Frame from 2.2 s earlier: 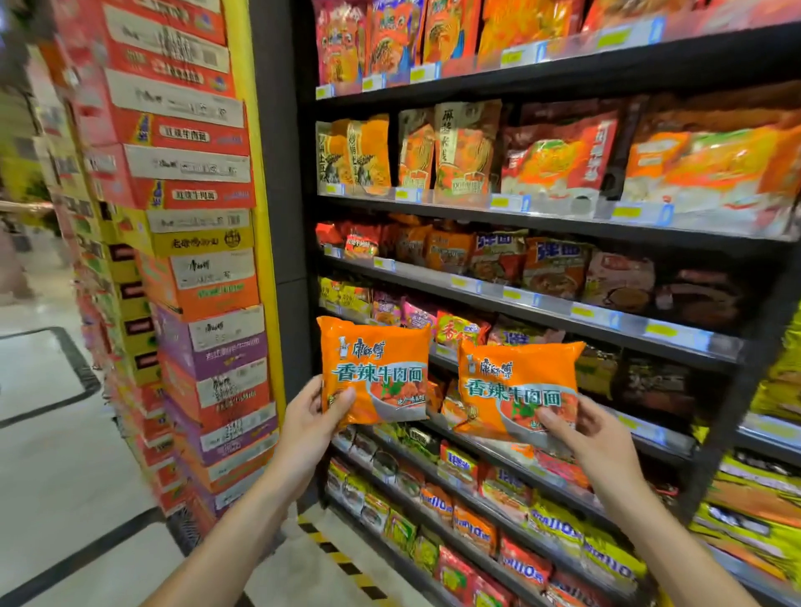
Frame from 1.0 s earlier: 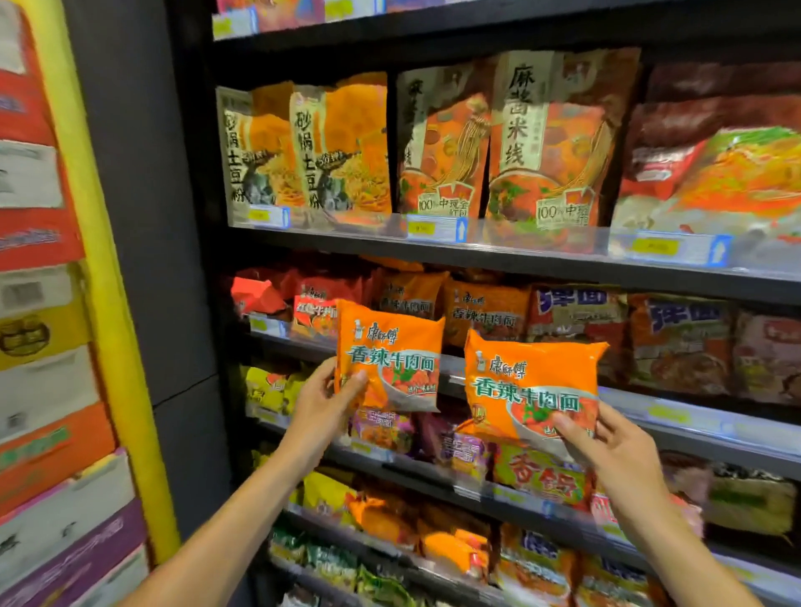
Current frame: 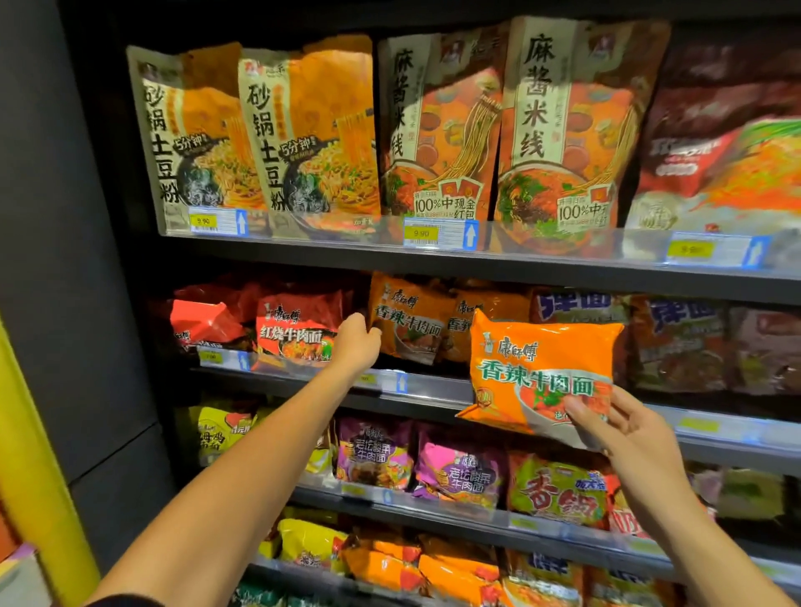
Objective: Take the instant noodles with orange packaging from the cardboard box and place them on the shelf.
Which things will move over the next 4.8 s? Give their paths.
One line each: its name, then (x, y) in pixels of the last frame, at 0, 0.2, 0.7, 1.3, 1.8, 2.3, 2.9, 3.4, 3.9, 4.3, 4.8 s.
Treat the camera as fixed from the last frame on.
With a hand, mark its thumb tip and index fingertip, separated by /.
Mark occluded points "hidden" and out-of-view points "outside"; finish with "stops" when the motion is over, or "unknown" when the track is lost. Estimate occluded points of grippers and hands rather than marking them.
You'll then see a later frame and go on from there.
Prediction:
orange instant noodle packet: (543, 378) (546, 374) (536, 340) (483, 334) (474, 333) (473, 327) (473, 327) hidden hidden hidden hidden
left hand: (371, 329)/(368, 336) (377, 341)/(372, 349) (410, 378)/(390, 329) (438, 376)/(424, 345) (436, 368)/(420, 340) (560, 497)/(558, 448) outside unknown
right hand: (567, 401)/(583, 381) (574, 394)/(598, 379) (560, 356)/(561, 345) (522, 355)/(533, 369) (499, 345)/(535, 373) (630, 475)/(650, 432) outside unknown

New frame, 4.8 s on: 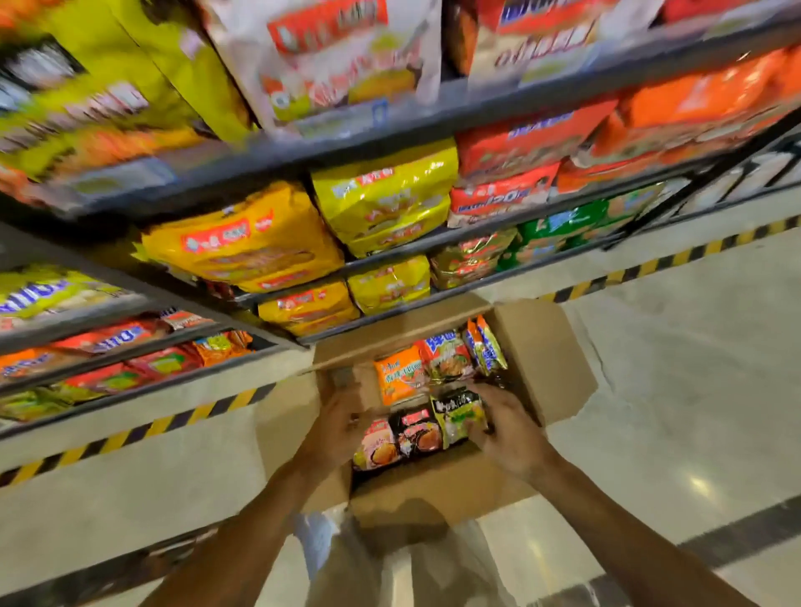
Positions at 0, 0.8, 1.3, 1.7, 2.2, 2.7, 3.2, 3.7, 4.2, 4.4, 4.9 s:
orange instant noodle packet: (402, 374) (401, 373) (402, 375) (376, 379) (349, 386) (353, 386) (344, 386) (293, 381) (47, 495) outside hidden
orange instant noodle packet: hidden hidden hidden (407, 370) (397, 376) (399, 378) (392, 383) (395, 384) (362, 412) (275, 475) hidden
left hand: (383, 407)/(372, 388) (397, 389)/(384, 380) (407, 378)/(399, 378) (379, 385)/(371, 381) (351, 392)/(343, 385) (356, 397)/(349, 391) (346, 397)/(339, 389) (283, 408)/(275, 391) outside outside unknown
right hand: (467, 426)/(469, 384) (436, 408)/(435, 388) (439, 414)/(437, 395) (427, 405)/(428, 390) (394, 392)/(414, 378) (398, 380)/(421, 382) (392, 392)/(409, 385) (410, 413)/(427, 407) (392, 474)/(419, 431) (314, 573)/(358, 494) unknown

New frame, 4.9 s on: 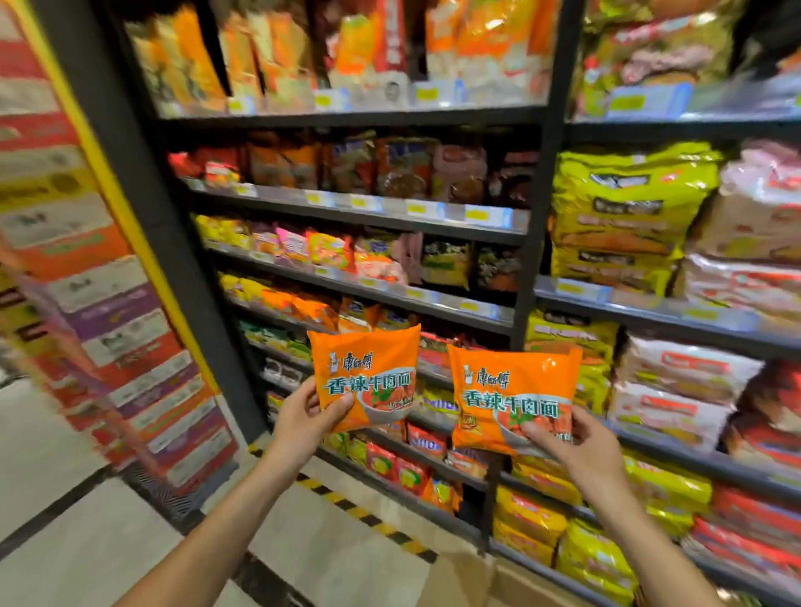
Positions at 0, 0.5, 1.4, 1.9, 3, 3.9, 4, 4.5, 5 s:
orange instant noodle packet: (365, 377) (174, 307) (164, 234) (197, 192) (253, 168) (236, 163) (236, 163) (235, 159) (243, 161)
orange instant noodle packet: (513, 399) (340, 305) (274, 233) (284, 210) (289, 178) (305, 176) (306, 176) (293, 170) (289, 165)
left hand: (351, 395)/(346, 375) (150, 324)/(153, 306) (149, 240)/(149, 230) (184, 196)/(186, 187) (244, 175)/(231, 153) (249, 185)/(253, 166) (253, 187)/(256, 167) (255, 182)/(262, 165) (254, 181)/(263, 173)
right hand: (527, 431)/(536, 414) (325, 330)/(343, 313) (256, 243)/(266, 235) (263, 217)/(271, 210) (257, 180)/(268, 174) (278, 175)/(304, 181) (277, 179)/(309, 183) (248, 187)/(271, 173) (239, 180)/(267, 172)

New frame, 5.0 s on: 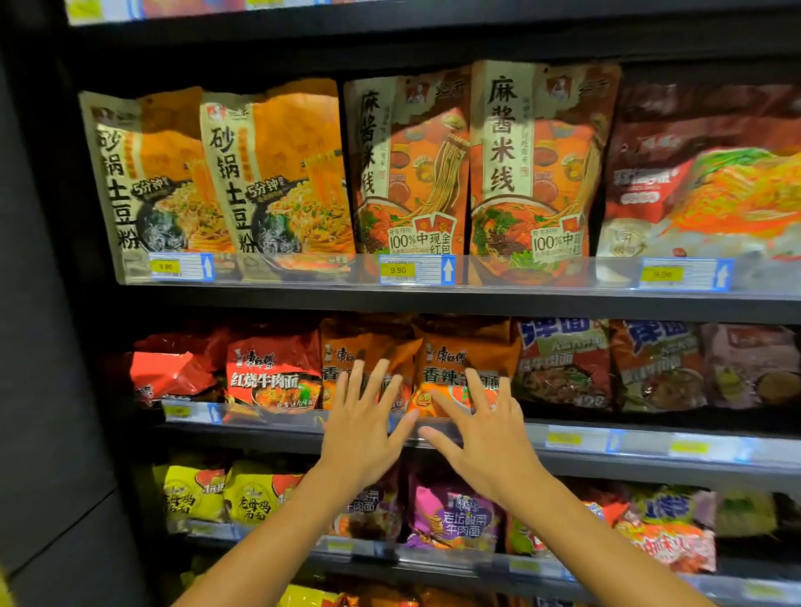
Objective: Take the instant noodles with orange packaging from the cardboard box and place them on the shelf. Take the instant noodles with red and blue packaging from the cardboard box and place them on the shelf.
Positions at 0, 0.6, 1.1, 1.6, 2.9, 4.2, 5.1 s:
left hand: (417, 412)/(397, 382) (420, 404)/(403, 370) (464, 508)/(469, 458) outside outside outside outside
right hand: (427, 430)/(435, 386) (428, 420)/(431, 379) (510, 494)/(513, 443) outside unknown

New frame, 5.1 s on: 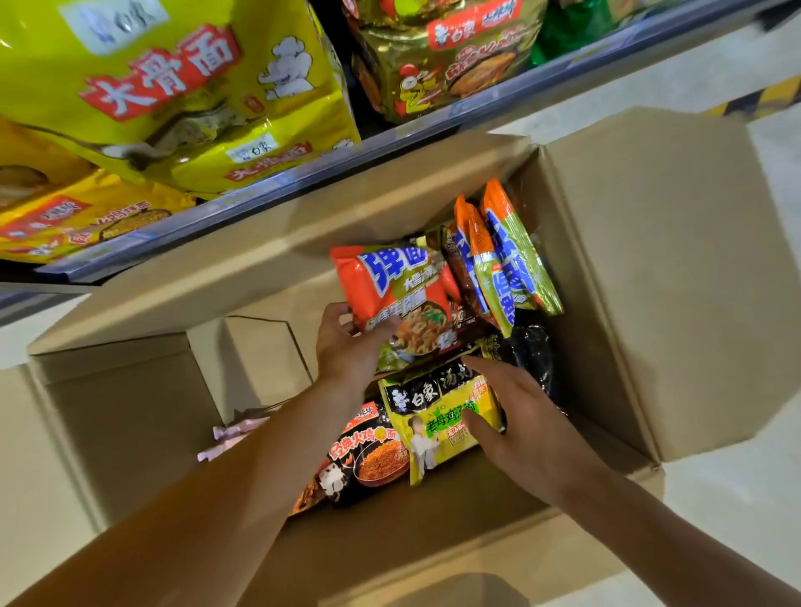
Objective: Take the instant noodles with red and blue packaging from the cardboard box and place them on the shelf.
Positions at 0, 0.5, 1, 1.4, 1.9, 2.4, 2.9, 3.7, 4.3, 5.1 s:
red and blue instant noodle packet: (400, 300) (235, 368) (246, 373) (233, 376) (125, 417) hidden hidden hidden hidden hidden
red and blue instant noodle packet: hidden (388, 288) (372, 315) (365, 320) (369, 334) hidden hidden hidden hidden hidden
left hand: (399, 315)/(364, 305) (219, 397)/(201, 374) (233, 396)/(212, 381) (218, 402)/(197, 385) (79, 467)/(49, 431) unknown
right hand: (465, 410)/(464, 352) (411, 328)/(439, 285) (388, 323)/(433, 308) (384, 328)/(410, 319) (395, 343)/(441, 320) unknown

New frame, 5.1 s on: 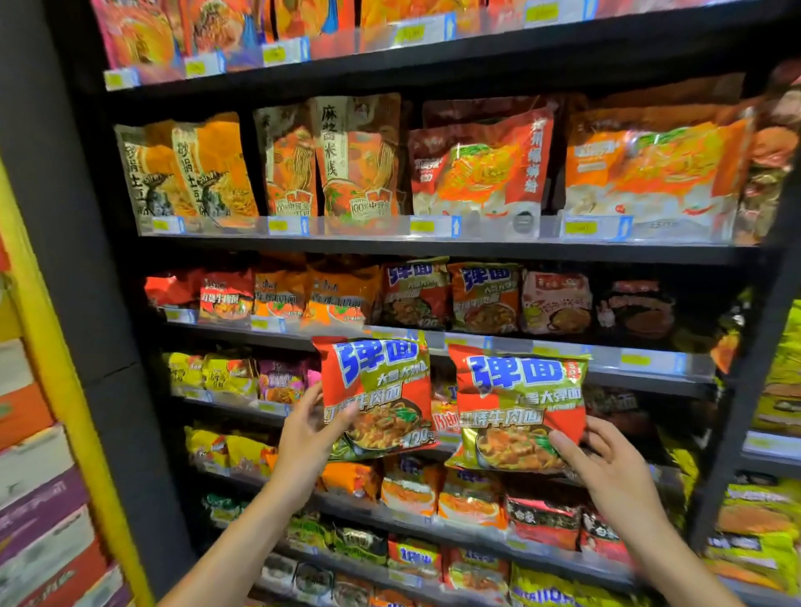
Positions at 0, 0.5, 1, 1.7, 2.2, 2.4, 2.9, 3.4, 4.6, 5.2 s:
red and blue instant noodle packet: (376, 397) (373, 314) (405, 286) (394, 289) hidden hidden hidden hidden hidden hidden
red and blue instant noodle packet: (518, 409) (469, 359) (459, 354) (436, 298) (399, 293) (397, 295) (394, 297) hidden hidden hidden
left hand: (358, 405)/(341, 376) (356, 319)/(356, 306) (384, 285)/(373, 290) (384, 312)/(381, 306) (333, 363)/(345, 342) (336, 373)/(346, 349) (406, 437)/(422, 413) outside outside outside
right hand: (549, 438)/(562, 415) (495, 381)/(509, 371) (484, 379)/(507, 370) (461, 312)/(470, 309) (418, 303)/(443, 310) (411, 311)/(445, 325) (471, 421)/(495, 392) outside outside outside

